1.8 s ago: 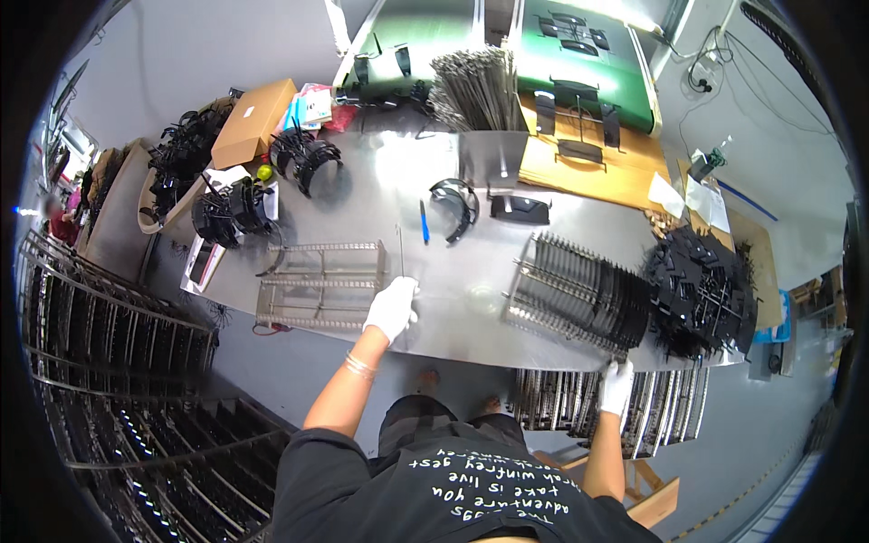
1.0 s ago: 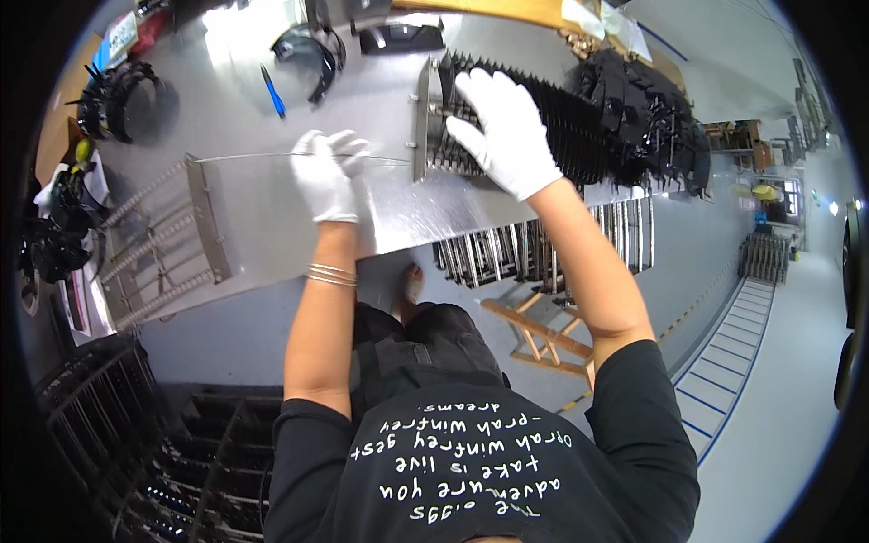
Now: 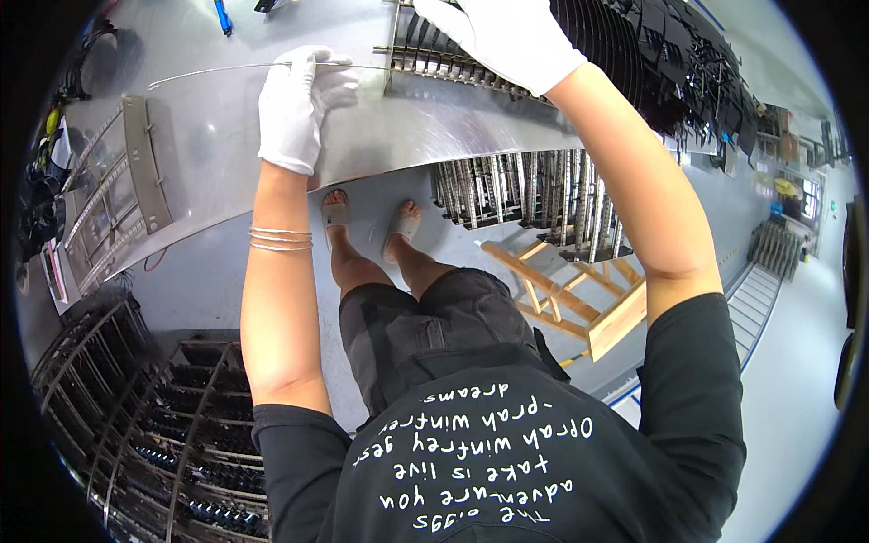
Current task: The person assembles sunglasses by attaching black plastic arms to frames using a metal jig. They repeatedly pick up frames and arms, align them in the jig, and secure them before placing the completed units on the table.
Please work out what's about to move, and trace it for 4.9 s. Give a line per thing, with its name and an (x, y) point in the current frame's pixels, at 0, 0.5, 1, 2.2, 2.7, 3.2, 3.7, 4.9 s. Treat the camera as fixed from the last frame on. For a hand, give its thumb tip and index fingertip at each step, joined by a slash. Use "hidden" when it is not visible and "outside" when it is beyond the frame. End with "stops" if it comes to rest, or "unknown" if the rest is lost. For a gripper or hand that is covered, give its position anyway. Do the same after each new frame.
metal rack filled with black sunglass fronts: (516, 41) (518, 50) (517, 61) (511, 36) (495, 50) (472, 86) (479, 84) (480, 104)
thin metal rod: (272, 65) (311, 63) (350, 69) hidden hidden hidden hidden hidden
thin metal rod: hidden hidden hidden hidden hidden hidden (183, 45) (328, 75)
left hand: (308, 54)/(324, 51) (310, 49)/(328, 69) (314, 42)/(343, 69) (361, 96)/(344, 106) unknown
right hand: (426, 1)/outside (426, 2)/outside outside (626, 134)/(616, 127) (572, 149)/(570, 149) (550, 193)/(534, 189) (395, 7)/(418, 9) (493, 14)/(488, 3)

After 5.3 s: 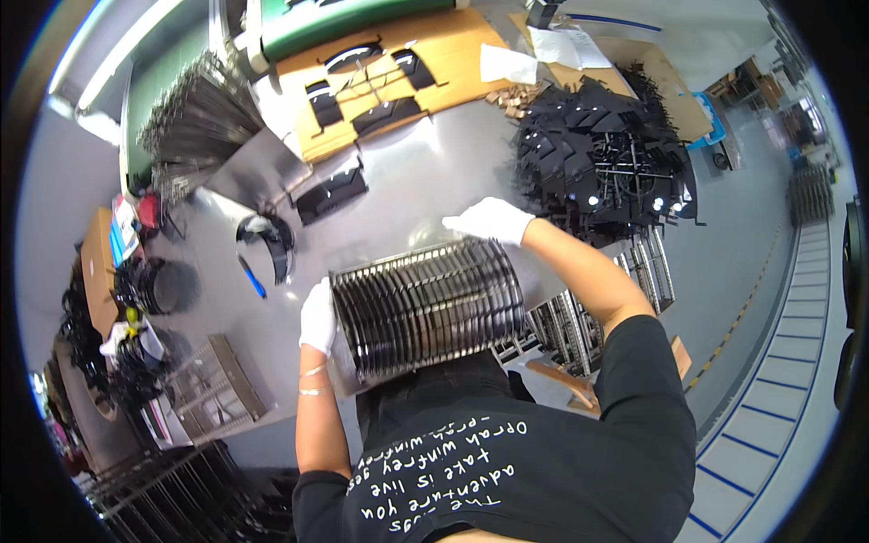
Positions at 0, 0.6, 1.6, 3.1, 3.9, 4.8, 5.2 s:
metal rack filled with black sunglass fronts: (428, 307) (432, 309) (421, 249) hidden hidden hidden hidden
pair of black sunglass fronts on a sprue: hidden hidden (156, 200) (156, 200) (156, 200) (143, 186) (64, 279)
left hand: (328, 292)/(329, 282) (335, 283)/(333, 267) (351, 340)/(337, 312) (207, 486)/(200, 468) (214, 450)/(214, 434) (211, 439)/(203, 427) (156, 424)/(147, 415)
right hand: (445, 227)/(464, 235) (484, 90)/(490, 96) (465, 314)/(466, 298) unknown

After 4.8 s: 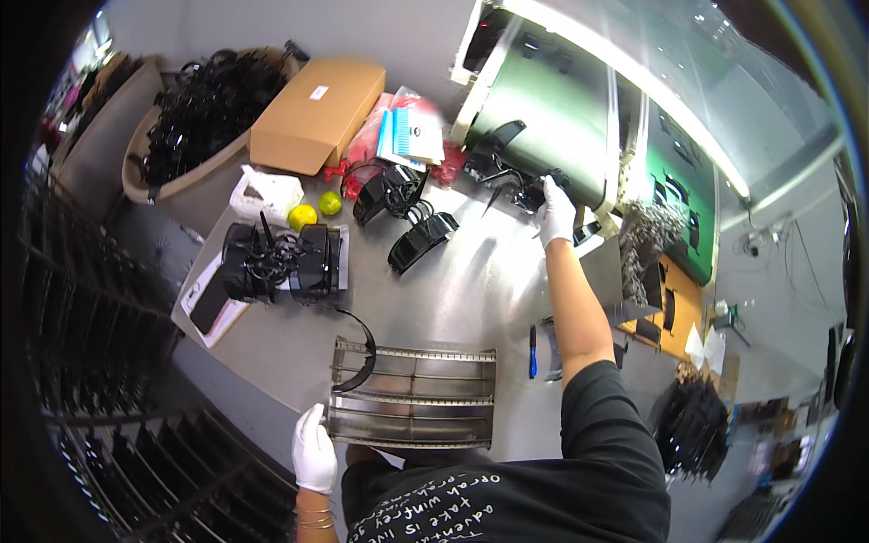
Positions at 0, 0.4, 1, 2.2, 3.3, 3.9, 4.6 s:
pair of black sunglass fronts on a sprue: (516, 170) (592, 209) (646, 271) (650, 214) hidden hidden hidden
pair of black sunglass fronts on a sprue: hidden hidden hidden hidden hidden (553, 213) (625, 223)
left hand: (319, 428)/(317, 407) (302, 381)/(311, 367) (319, 382)/(334, 373) (388, 271)/(392, 227) (242, 141)/(252, 132) (319, 376)/(338, 367) (371, 386)/(393, 390)
right hand: (550, 179)/(542, 185) (654, 256)/(644, 265) (691, 328)/(686, 341) (688, 391)/(722, 372) (499, 377)/(497, 367) (565, 223)/(570, 227) (657, 315)/(648, 315)

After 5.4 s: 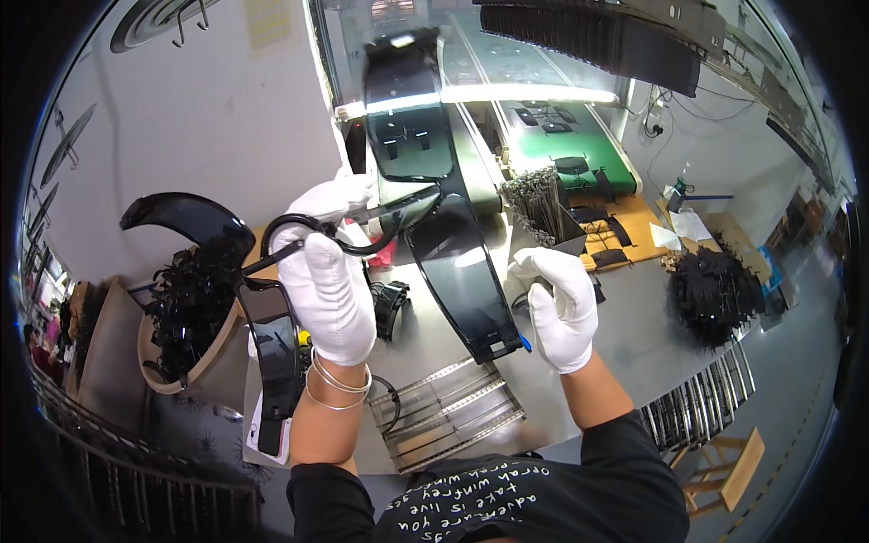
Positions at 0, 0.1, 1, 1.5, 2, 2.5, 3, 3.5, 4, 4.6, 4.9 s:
pair of black sunglass fronts on a sprue: (333, 231) (332, 228) (467, 269) (476, 278) (484, 267) (359, 366) (307, 436) (324, 436) (386, 435) (392, 441) (396, 438)
black sunglass front: hidden hidden hidden hidden hidden (448, 388) (416, 391) (413, 390) (407, 386) stops
left hand: (315, 245)/(340, 190) (304, 243)/(334, 197) (477, 291)/(483, 275) (477, 302)/(484, 292) (492, 282)/(486, 268) (373, 352)/(381, 356) (309, 458)/(330, 467) (325, 454)/(347, 470) (382, 453)/(387, 457) (386, 425)/(414, 430) (391, 423)/(419, 435)
right hand: (527, 290)/(530, 260) (529, 295)/(527, 258) (470, 331)/(453, 338) (469, 336)/(463, 350) (475, 335)/(472, 358) (458, 360)/(435, 345) (414, 380)/(417, 376) (409, 379)/(412, 376) (408, 386)/(410, 383) (424, 374)/(432, 375) (418, 376)/(425, 377)

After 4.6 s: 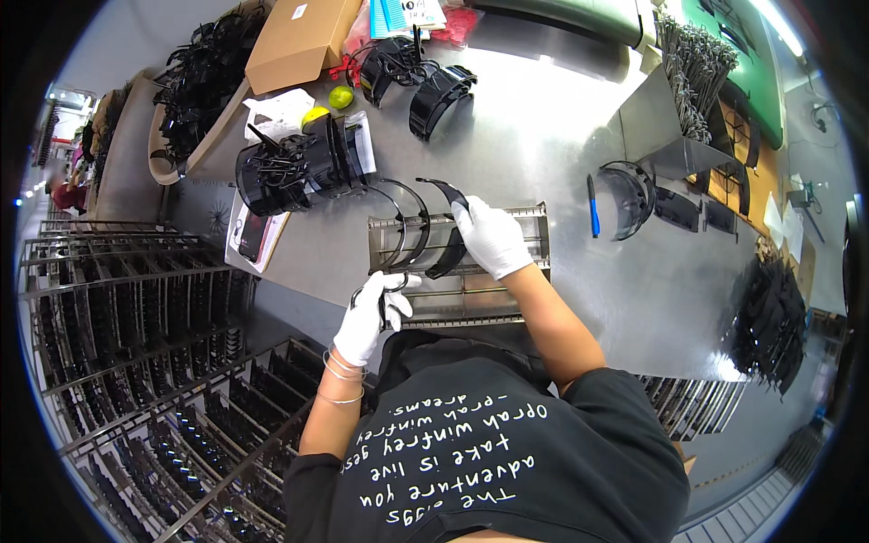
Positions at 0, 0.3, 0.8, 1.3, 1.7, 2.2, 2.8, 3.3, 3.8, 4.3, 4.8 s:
pair of black sunglass fronts on a sprue: (380, 292) (385, 295) (402, 295) hidden hidden hidden hidden hidden hidden hidden hidden
pair of black sunglass fronts on a sprue: (418, 81) (418, 81) (418, 81) (395, 77) (397, 27) (553, 86) hidden (179, 28) hidden hidden hidden
pair of black sunglass fronts on a sprue: hidden hidden hidden hidden hidden hidden hidden (392, 82) (409, 70) outside (720, 345)
left hand: (379, 271)/(413, 283) (384, 275)/(415, 297) (418, 287)/(428, 292) (328, 346)/(327, 335) (175, 152)/(172, 140) (534, 145)/(599, 62) unknown
right hand: (456, 209)/(466, 211) (447, 208)/(456, 209) (441, 53)/(452, 53) (400, 61)/(410, 51) (463, 7)/(465, 4) (581, 78)/(519, 37) (703, 168)/(644, 108) (545, 195)/(517, 186) (428, 48)/(438, 45) outside (672, 76)/(587, 15)

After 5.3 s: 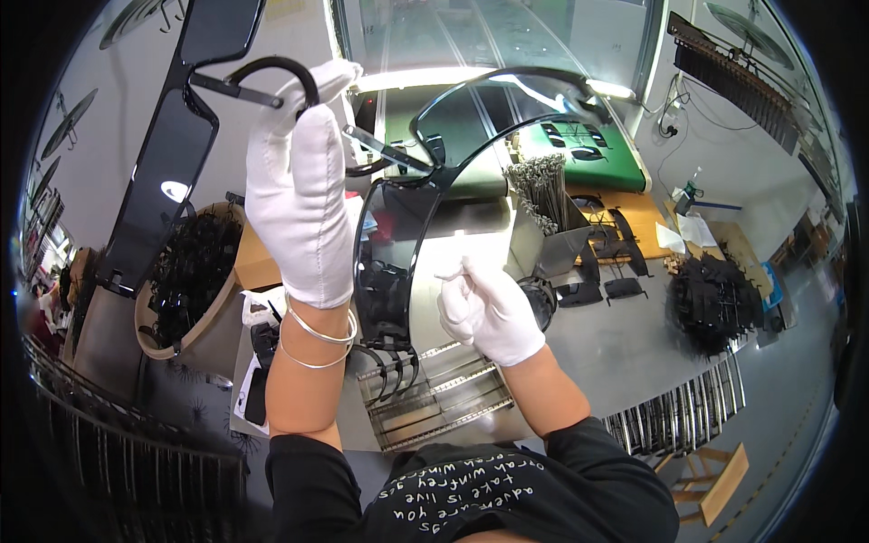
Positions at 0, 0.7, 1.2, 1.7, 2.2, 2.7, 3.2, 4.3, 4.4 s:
pair of black sunglass fronts on a sprue: (323, 136) (303, 336) (245, 381) (328, 377) hidden hidden hidden hidden hidden
black sunglass front: hidden (445, 341) (423, 344) stops
pair of black sunglass fronts on a sprue: (414, 142) (414, 142) (414, 142) (414, 142) (419, 163) (409, 164) (403, 235) (363, 157) (402, 210)
left hand: (316, 110)/(315, 79) (329, 347)/(329, 346) (289, 369)/(276, 352) (350, 374)/(333, 373) (199, 270)/(187, 259) (304, 286)/(304, 266) (416, 214)/(433, 215) (335, 126)/(367, 103) (398, 189)/(413, 180)
right hand: (477, 258)/(437, 271) (446, 329)/(450, 329) (424, 343)/(432, 343) (488, 294)/(484, 289) (443, 164)/(449, 165) (444, 191)/(443, 189) (496, 270)/(476, 253) (510, 266)/(499, 223) (495, 247)/(487, 215)

